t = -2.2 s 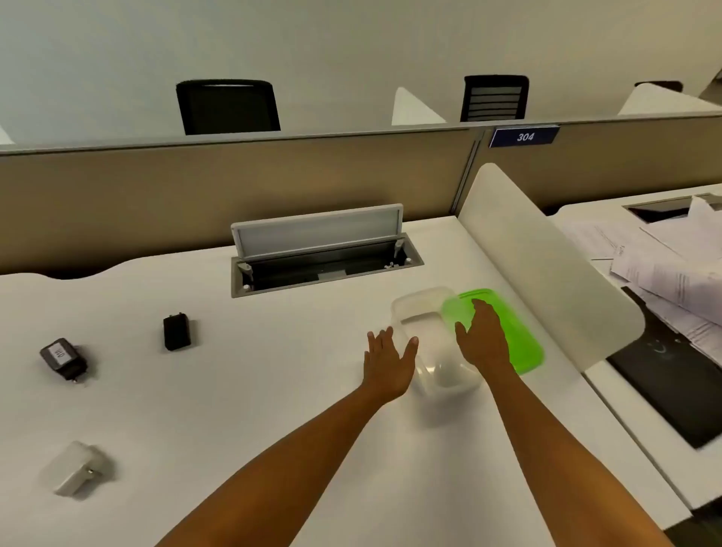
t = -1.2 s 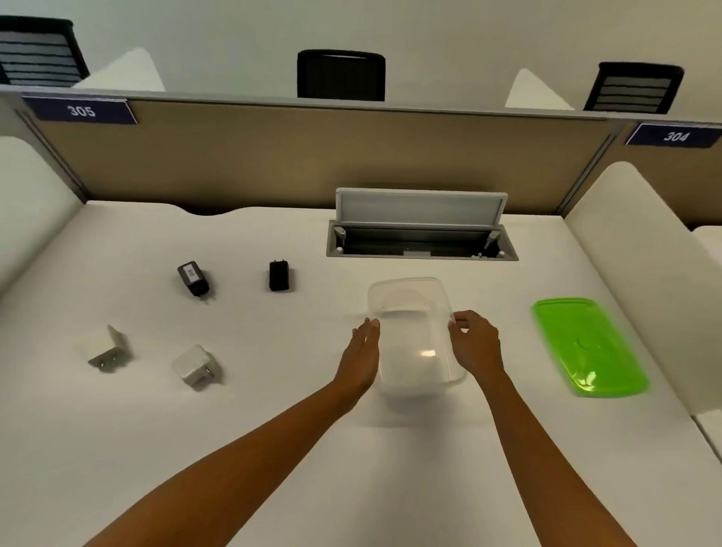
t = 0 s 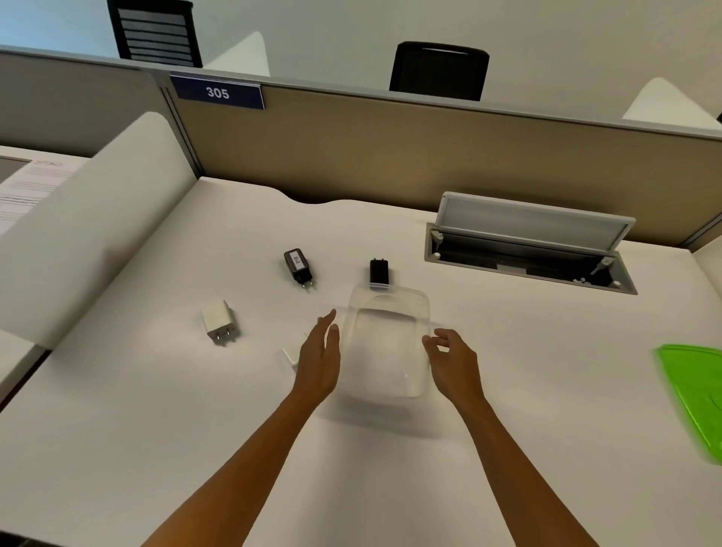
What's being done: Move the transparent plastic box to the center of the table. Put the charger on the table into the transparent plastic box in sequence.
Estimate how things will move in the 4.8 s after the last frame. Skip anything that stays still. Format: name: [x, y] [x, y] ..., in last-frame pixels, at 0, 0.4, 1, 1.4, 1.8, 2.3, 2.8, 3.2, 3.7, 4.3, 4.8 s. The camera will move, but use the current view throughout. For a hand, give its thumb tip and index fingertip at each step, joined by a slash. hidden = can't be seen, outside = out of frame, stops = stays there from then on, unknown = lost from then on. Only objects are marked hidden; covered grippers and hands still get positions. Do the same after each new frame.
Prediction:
white square charger with protruding plug: [291, 356] [300, 360] [343, 332] [369, 336] [378, 363] [372, 379] stops
small plain black charger: [379, 272] [379, 272] [379, 272] [379, 272] [379, 272] [379, 272] [379, 272] [379, 274] [386, 249] [374, 340] [376, 352]
left hand: [334, 332]/[333, 312] [291, 375]/[307, 341] [350, 335]/[341, 322] [362, 337]/[372, 326] [381, 398]/[352, 332] [379, 395]/[353, 331] [307, 359]/[298, 337] stops
right hand: [429, 337]/[436, 332] [435, 344]/[446, 332] [374, 333]/[376, 312] [366, 344]/[368, 313] [374, 380]/[373, 345] [377, 367]/[367, 356] [401, 277]/[397, 275] [366, 273]/[390, 259] [376, 253]/[385, 236] [381, 355]/[363, 334] [372, 324]/[367, 319]

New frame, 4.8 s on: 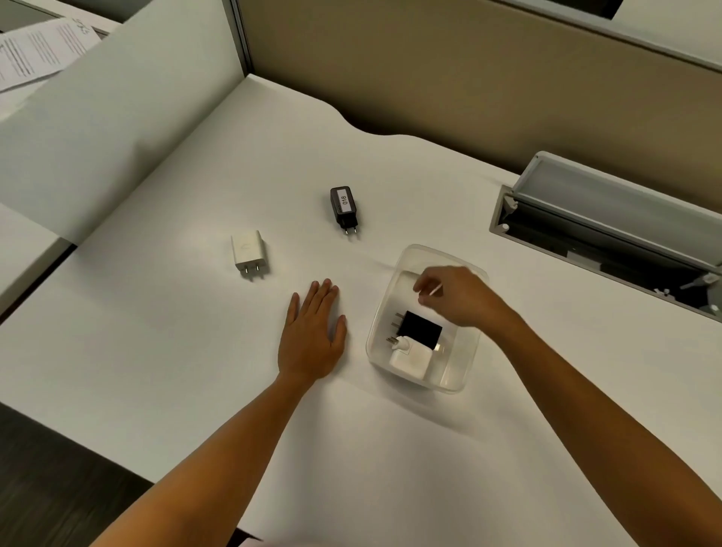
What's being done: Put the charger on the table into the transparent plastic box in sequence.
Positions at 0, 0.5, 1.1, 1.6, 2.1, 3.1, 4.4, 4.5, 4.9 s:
black charger with white label: [344, 208] [344, 209] [376, 207] [433, 294] [419, 305] [429, 307] stops
white rectangular charger with flat prongs: [248, 252] [248, 252] [248, 252] [248, 252] [248, 252] [241, 245] [437, 287] stops
left hand: [339, 315]/[331, 285] [335, 312]/[322, 283] [332, 312]/[319, 282] [332, 314]/[319, 284] [333, 314]/[321, 283] [269, 243]/[239, 258] [428, 300]/[447, 269] [425, 302]/[443, 274] [430, 288]/[438, 279]
right hand: [420, 298]/[415, 290] [371, 212]/[341, 193] [376, 224]/[385, 205] [432, 311]/[441, 289] [441, 322]/[430, 308] [486, 357]/[491, 342] [490, 356]/[497, 343] stops

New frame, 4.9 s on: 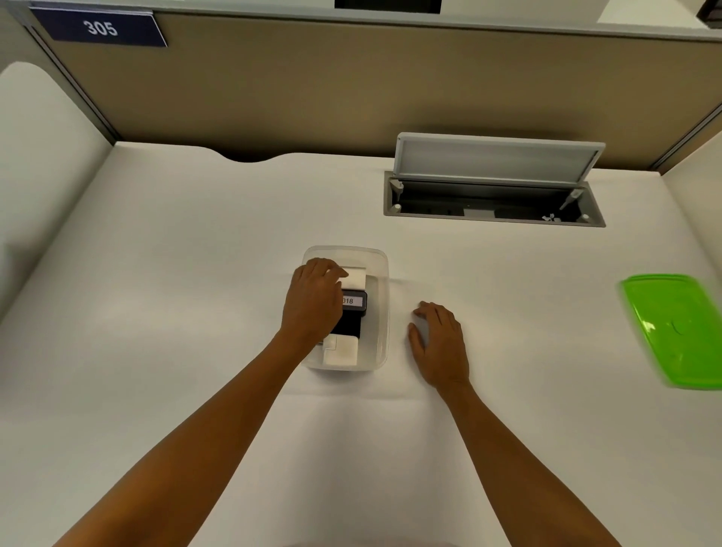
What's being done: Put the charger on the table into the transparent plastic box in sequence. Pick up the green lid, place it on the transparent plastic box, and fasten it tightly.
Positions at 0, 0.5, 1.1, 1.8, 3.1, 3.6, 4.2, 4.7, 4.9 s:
green plastic lid: [676, 329] [676, 329] [676, 329] [603, 340] [341, 311] stops
left hand: [335, 288]/[340, 277] [424, 324]/[431, 308] [475, 394]/[467, 341] [473, 395]/[465, 344] [297, 322]/[284, 302] [306, 255]/[294, 265] [307, 247]/[298, 277] [306, 246]/[299, 276] [297, 270]/[296, 297]
right hand: [413, 325]/[417, 310] [473, 337]/[475, 326] [603, 342]/[643, 326] [574, 346]/[578, 326] [377, 315]/[389, 289] [392, 261]/[388, 255] [396, 242]/[389, 261] [390, 247]/[388, 266] [392, 283]/[395, 299]

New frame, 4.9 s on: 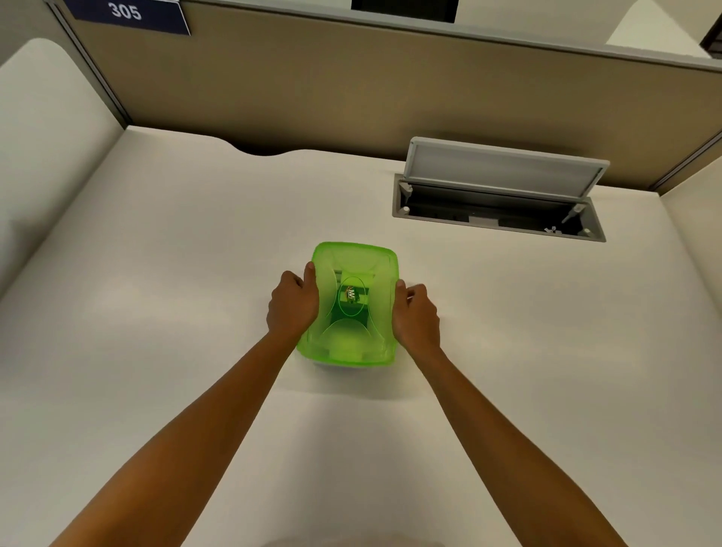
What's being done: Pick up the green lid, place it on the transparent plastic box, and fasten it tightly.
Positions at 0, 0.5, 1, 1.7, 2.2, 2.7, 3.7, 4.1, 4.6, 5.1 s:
transparent plastic box: [350, 310] [350, 310] [350, 310] [372, 328] [374, 327] [374, 336] [379, 324] [377, 322] [379, 326] [405, 267]
green plastic lid: [351, 303] [350, 312] [349, 312] [373, 322] [376, 321] [375, 330] [379, 317] [377, 316] [380, 319] [406, 260]
left hand: [308, 264]/[304, 291] [300, 298]/[302, 334] [300, 301]/[300, 336] [304, 287]/[297, 312] [311, 285]/[306, 322] [350, 302]/[348, 273] [351, 290]/[340, 262] [323, 291]/[320, 273] [320, 295]/[327, 294] [348, 235]/[363, 235]
right hand: [402, 282]/[402, 298] [398, 318]/[389, 348] [401, 321]/[391, 346] [424, 267]/[431, 296] [438, 262]/[436, 297] [407, 300]/[417, 284] [418, 284]/[427, 268] [445, 303]/[432, 309] [448, 309]/[437, 318] [468, 247]/[458, 247]

